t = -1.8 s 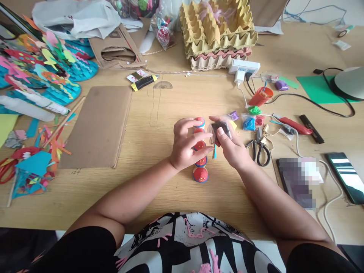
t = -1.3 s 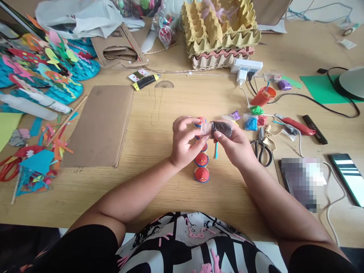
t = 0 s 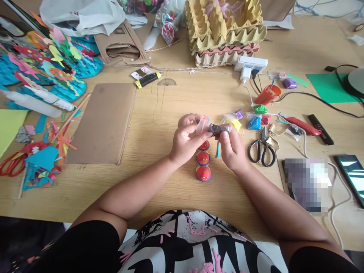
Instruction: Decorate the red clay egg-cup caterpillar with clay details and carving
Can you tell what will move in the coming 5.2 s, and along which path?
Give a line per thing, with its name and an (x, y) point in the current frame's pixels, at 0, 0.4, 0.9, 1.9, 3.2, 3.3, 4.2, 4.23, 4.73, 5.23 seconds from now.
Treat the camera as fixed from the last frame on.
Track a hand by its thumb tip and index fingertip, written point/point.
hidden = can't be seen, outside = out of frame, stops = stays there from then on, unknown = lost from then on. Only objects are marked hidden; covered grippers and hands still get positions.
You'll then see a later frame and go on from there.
small plastic bag of black clay: (218, 129) (216, 129) (219, 129) (224, 133) (231, 127) (231, 128) (224, 135) (224, 135) (222, 137) (238, 138)
left hand: (211, 132)/(209, 127) (209, 132)/(208, 128) (207, 129)/(211, 124) (211, 134)/(211, 134) (207, 126)/(206, 127) (208, 127)/(206, 128) (215, 136)/(215, 138) (215, 136)/(215, 138) (214, 132)/(213, 134) (209, 128)/(213, 127)
right hand: (222, 132)/(216, 138) (222, 128)/(216, 137) (229, 121)/(224, 135) (217, 128)/(217, 132) (222, 128)/(224, 126) (219, 128)/(222, 129) (222, 125)/(226, 129) (223, 124)/(226, 129) (224, 124)/(225, 128) (230, 129)/(240, 131)

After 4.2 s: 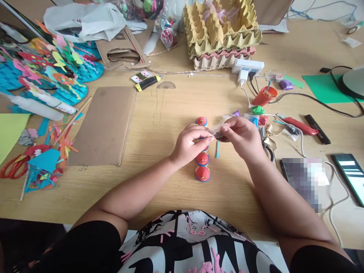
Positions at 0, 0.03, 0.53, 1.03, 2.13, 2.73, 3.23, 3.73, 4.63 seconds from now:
small plastic bag of black clay: (221, 136) (221, 136) (220, 138) (236, 138) hidden hidden (244, 145) stops
small piece of black clay: hidden hidden hidden hidden (216, 139) (219, 137) (213, 142) (212, 150) (206, 160)
left hand: (213, 137)/(214, 139) (213, 137)/(213, 138) (212, 133)/(211, 135) (207, 129)/(211, 128) (216, 137)/(217, 142) (194, 117)/(204, 125) (205, 130)/(206, 131) (205, 151)/(206, 149) (206, 161)/(204, 160)
right hand: (220, 126)/(223, 130) (220, 125)/(224, 130) (221, 125)/(223, 129) (227, 129)/(238, 132) (214, 142)/(210, 136) (218, 131)/(218, 136) (213, 133)/(212, 149) (208, 147)/(212, 159) (207, 163)/(206, 165)

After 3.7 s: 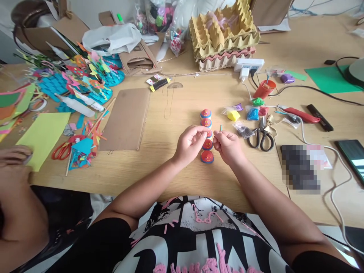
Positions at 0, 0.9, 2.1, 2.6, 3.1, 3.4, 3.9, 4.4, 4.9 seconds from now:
small piece of black clay: (214, 133) (210, 141) (214, 137) (213, 136) (213, 137) (219, 131) (211, 141) stops
left hand: (208, 132)/(210, 132) (209, 141)/(208, 142) (193, 130)/(193, 125) (195, 131)/(195, 126) (195, 131)/(195, 126) (196, 132)/(195, 126) (212, 146)/(210, 141) (207, 142)/(206, 143) (203, 140)/(207, 140)
right hand: (211, 129)/(215, 142) (210, 139)/(209, 146) (215, 130)/(218, 141) (214, 136)/(217, 144) (213, 137)/(216, 143) (218, 129)/(221, 136) (212, 137)/(215, 151) (216, 137)/(209, 139) (209, 144)/(209, 145)

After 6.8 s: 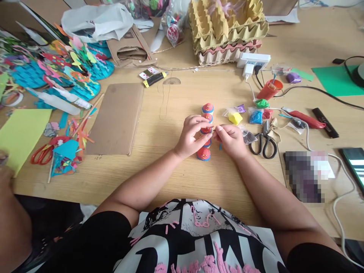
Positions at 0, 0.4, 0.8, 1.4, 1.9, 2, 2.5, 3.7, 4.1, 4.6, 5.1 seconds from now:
left hand: (211, 133)/(212, 126) (211, 131)/(210, 131) (209, 129)/(208, 130) (209, 128)/(208, 130) (211, 130)/(209, 129) (211, 130)/(209, 130) (210, 129)/(207, 131) (211, 131)/(210, 131) (210, 130)/(208, 131) (209, 129)/(206, 134) (213, 134)/(211, 129)
right hand: (215, 125)/(213, 138) (223, 125)/(211, 137) (208, 134)/(207, 129) (209, 133)/(210, 132) (211, 131)/(214, 135) (211, 131)/(214, 135) (208, 134)/(207, 128) (219, 125)/(213, 138) (213, 129)/(214, 134) (215, 126)/(213, 142) (218, 124)/(213, 139)

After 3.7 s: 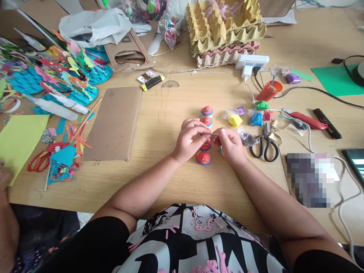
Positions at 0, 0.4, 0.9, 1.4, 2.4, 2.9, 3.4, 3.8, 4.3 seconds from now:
right hand: (218, 129)/(212, 142) (212, 133)/(214, 138) (214, 131)/(213, 146) (217, 128)/(213, 143) (212, 132)/(214, 136) (211, 132)/(213, 137) (208, 138)/(212, 134) (211, 134)/(213, 136) (211, 135)/(210, 131)

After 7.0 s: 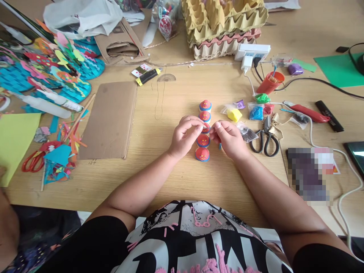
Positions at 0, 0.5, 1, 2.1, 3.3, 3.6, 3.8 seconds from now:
left hand: (202, 125)/(205, 129) (208, 130)/(208, 127) (207, 129)/(207, 128) (209, 131)/(207, 128) (207, 131)/(208, 126) (207, 129)/(207, 128) (205, 127)/(205, 127)
right hand: (215, 122)/(211, 133) (216, 121)/(212, 132) (210, 127)/(211, 129) (210, 127)/(209, 131) (209, 128)/(210, 131) (210, 127)/(209, 130) (215, 124)/(210, 128)

